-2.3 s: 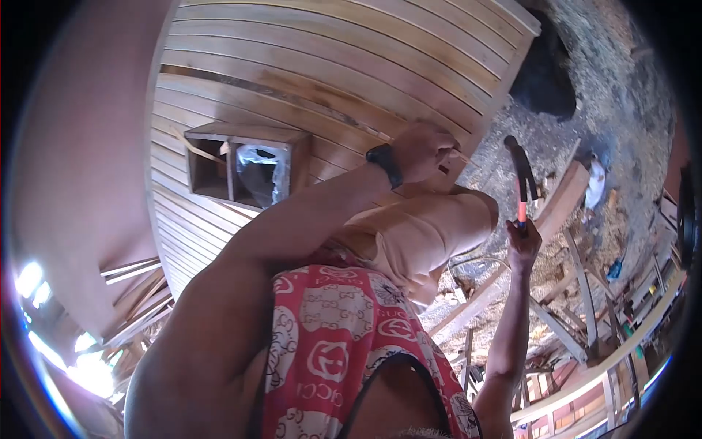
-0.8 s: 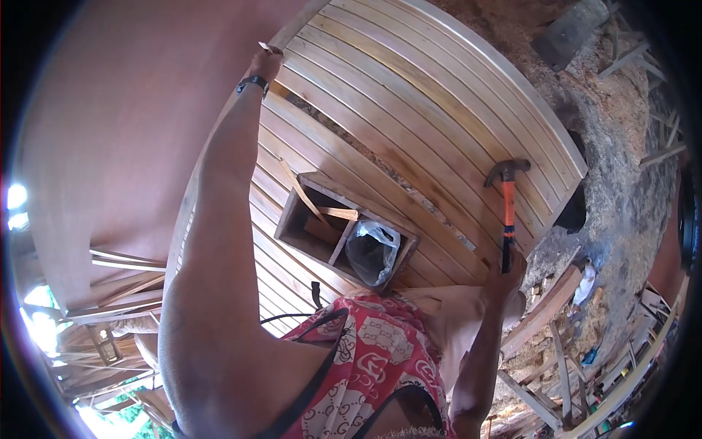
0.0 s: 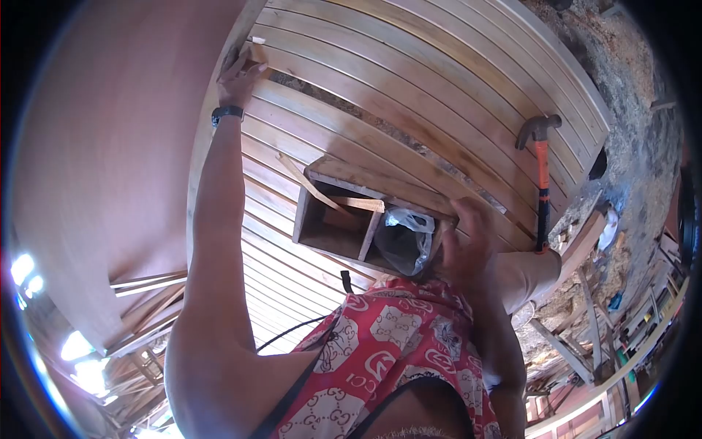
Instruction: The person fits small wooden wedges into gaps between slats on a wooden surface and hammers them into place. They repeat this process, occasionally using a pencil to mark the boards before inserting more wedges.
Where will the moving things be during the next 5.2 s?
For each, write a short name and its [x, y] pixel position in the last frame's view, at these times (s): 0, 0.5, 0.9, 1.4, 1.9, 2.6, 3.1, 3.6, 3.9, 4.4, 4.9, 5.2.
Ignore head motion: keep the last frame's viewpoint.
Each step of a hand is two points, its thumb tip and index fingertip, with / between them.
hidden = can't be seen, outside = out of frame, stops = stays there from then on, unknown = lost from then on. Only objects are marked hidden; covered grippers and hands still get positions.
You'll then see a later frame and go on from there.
orange-handled claw hammer: [542, 167] [542, 167] [542, 167] [542, 167] [542, 167] [542, 167] [542, 167] [547, 166] [554, 157] [378, 113] [244, 82] [231, 76]
left hand: [266, 65]/[249, 47] [264, 66]/[249, 50] [259, 60]/[262, 57] [254, 66]/[243, 60] [246, 70]/[242, 59] [251, 68]/[249, 65] [243, 64]/[245, 58] [246, 54]/[246, 52] [244, 53]/[243, 50] [248, 57]/[247, 50] stops
right hand: [451, 225]/[460, 201] [387, 262]/[393, 262] [395, 248]/[400, 253] [395, 258]/[398, 255] [259, 78]/[260, 73] [262, 72]/[264, 71] [432, 129]/[431, 117] [543, 202]/[554, 194] [559, 206]/[562, 205] [413, 185]/[421, 181] [280, 112]/[303, 106] [263, 100]/[290, 95]

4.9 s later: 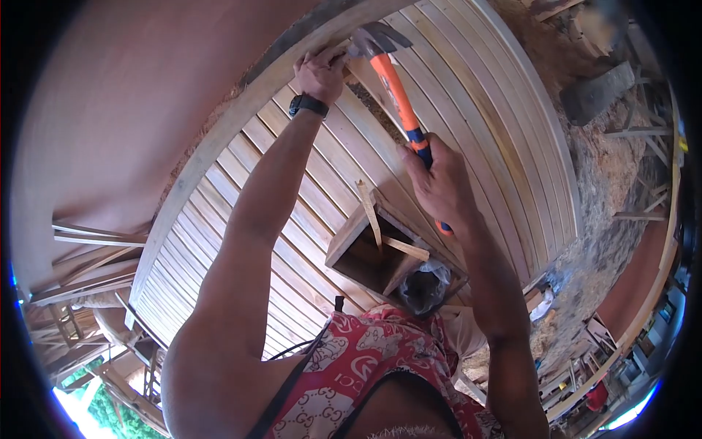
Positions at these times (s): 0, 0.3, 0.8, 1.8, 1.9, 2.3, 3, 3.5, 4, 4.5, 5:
orange-handled claw hammer: [403, 108] [390, 91] [384, 89] [438, 83] [438, 83] [438, 83] [438, 83] [459, 98] [398, 87] [391, 38] [397, 64]
small wooden wedge: hidden hidden hidden [374, 61] [371, 46] [357, 40] [340, 8] [343, 20] stops
left hand: [345, 57]/[344, 51] [345, 58]/[345, 50] [346, 60]/[345, 51] [330, 61]/[334, 44] [332, 62]/[336, 45] [332, 60]/[338, 43] [335, 60]/[337, 43] [333, 61]/[339, 45] stops
right hand: [402, 150]/[417, 153] [386, 126]/[404, 133] [391, 121]/[408, 127] [400, 86]/[403, 81] [397, 72]/[401, 69] [354, 18]/[355, 8] [342, 20]/[345, 3] [462, 135]/[471, 127] [396, 119]/[415, 124] [387, 87]/[402, 94] [390, 98]/[404, 108]

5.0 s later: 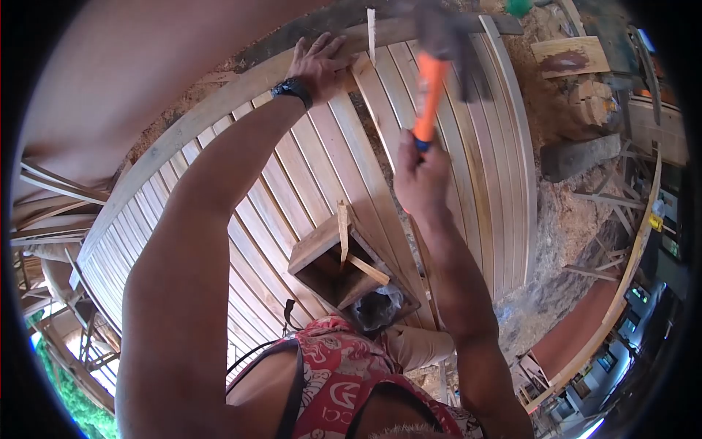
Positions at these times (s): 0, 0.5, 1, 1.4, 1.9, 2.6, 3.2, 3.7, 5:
orange-handled claw hammer: [426, 113] [403, 117] [456, 234] [460, 382] [449, 391] [424, 390] [398, 376] [390, 365] [359, 363]
small wooden wedge: [371, 34] [371, 34] [371, 34] [368, 30] [506, 111] [461, 327] [439, 372] [396, 388] hidden
left hand: [342, 65]/[354, 55] [339, 65]/[349, 54] [345, 69]/[354, 52] [376, 31]/[363, 19] [508, 119]/[508, 89] [421, 374]/[430, 370] [415, 383]/[426, 372] [378, 399]/[387, 389] [331, 308]/[334, 303]
right hand: [399, 133]/[407, 144] [398, 140]/[411, 150] [442, 255]/[450, 263] [437, 389]/[435, 394] [430, 396]/[424, 399] [415, 392]/[409, 393] [404, 376]/[398, 376] [392, 374]/[385, 367] [349, 387]/[365, 381]

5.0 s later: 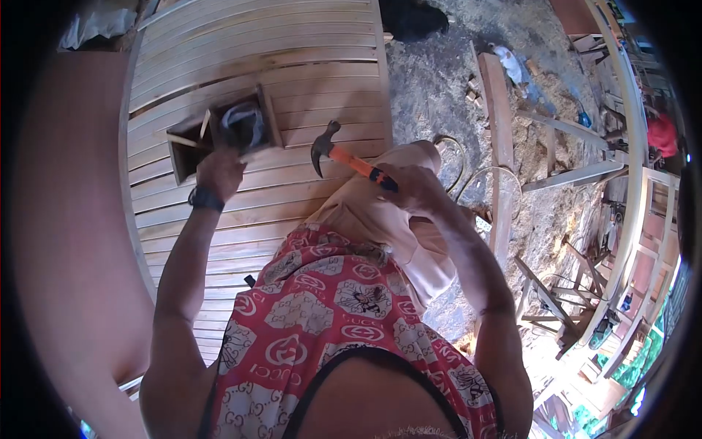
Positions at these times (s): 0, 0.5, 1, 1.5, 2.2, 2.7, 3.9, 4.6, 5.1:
orange-handled claw hammer: [356, 165] [339, 148] [341, 142] stops
wooden two-compartment nail box: [223, 132] [243, 213] stops
long wooden slat: [252, 79] [252, 79] [252, 79] [265, 78] [267, 77] [255, 87] [257, 89] [254, 87] [261, 85]
left hand: [242, 162]/[234, 156] [259, 226]/[255, 225] [329, 86]/[339, 75] [266, 81]/[247, 54] [266, 83]/[263, 66] [207, 98]/[165, 99] [201, 102]/[188, 93] [215, 92]/[204, 74] [250, 89]/[248, 69]
right hand: [384, 193]/[385, 167] [368, 158]/[359, 139] [321, 109]/[319, 103] [377, 55]/[379, 54] [369, 59]/[368, 56] stops

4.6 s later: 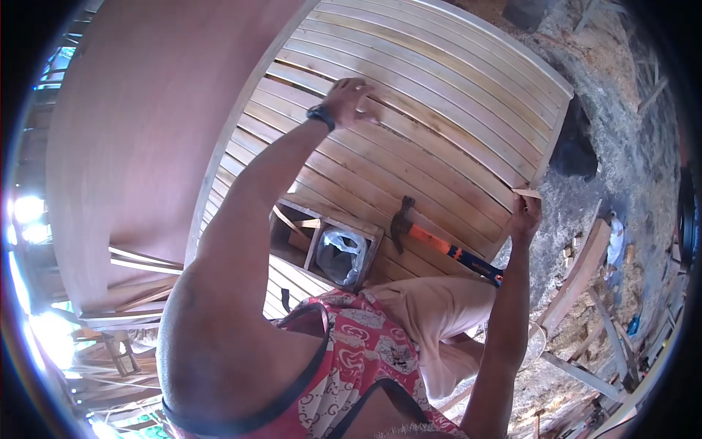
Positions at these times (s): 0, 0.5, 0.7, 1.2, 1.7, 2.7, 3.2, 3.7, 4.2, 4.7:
orange-handled claw hammer: [444, 247] [444, 247] [444, 247] [444, 247] [444, 247] [481, 282] [476, 281] [480, 280] [507, 299] [531, 271]
long wooden slat: [408, 128] [415, 133] [419, 139] [429, 145] [425, 142] [412, 126] stops
left hand: [372, 114]/[373, 89] [405, 139]/[416, 119] [438, 159]/[451, 146] [481, 186]/[489, 172] [480, 183]/[490, 170] [343, 244]/[341, 245] [343, 248]/[341, 242] [336, 251]/[333, 253] [485, 213]/[490, 206] [500, 187]/[502, 184]
right hand: [518, 195]/[520, 189] [520, 194]/[520, 188] [518, 200]/[518, 194] [526, 210]/[533, 202] [503, 229]/[512, 218] [458, 291]/[467, 295] [458, 299]/[467, 303] [460, 300]/[469, 301] [487, 305]/[491, 304] [512, 298]/[515, 299]

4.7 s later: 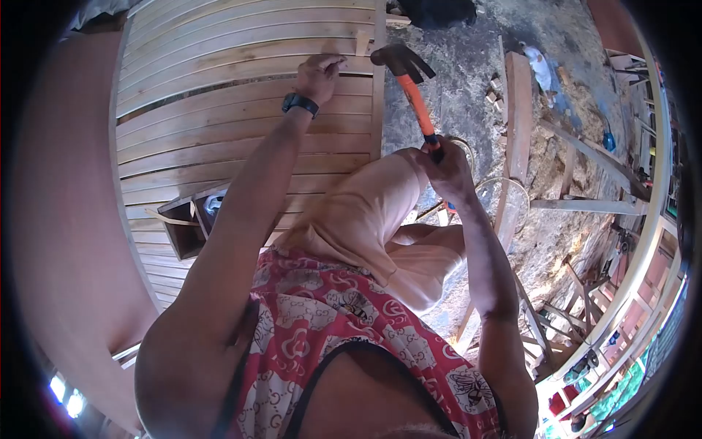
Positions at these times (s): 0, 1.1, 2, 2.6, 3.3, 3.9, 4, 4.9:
orange-handled claw hammer: [421, 115] [391, 91] [403, 83] [397, 96] [390, 94] [366, 131] [342, 135] [301, 130]
small wooden wedge: [362, 43] [362, 43] [362, 43] [362, 43] [362, 43] [362, 43] [362, 43] outside
left hand: [341, 63]/[342, 58] [342, 66]/[346, 62] [332, 67]/[329, 61] [331, 69]/[329, 64] [329, 69]/[329, 64] [242, 77]/[245, 61] [213, 84]/[213, 69] [140, 110]/[126, 103]
right hand: [416, 154]/[423, 154] [400, 118]/[415, 126] [394, 119]/[409, 123] [403, 124]/[415, 129] [399, 120]/[413, 128] [386, 166]/[397, 158] [370, 163]/[381, 151] outside

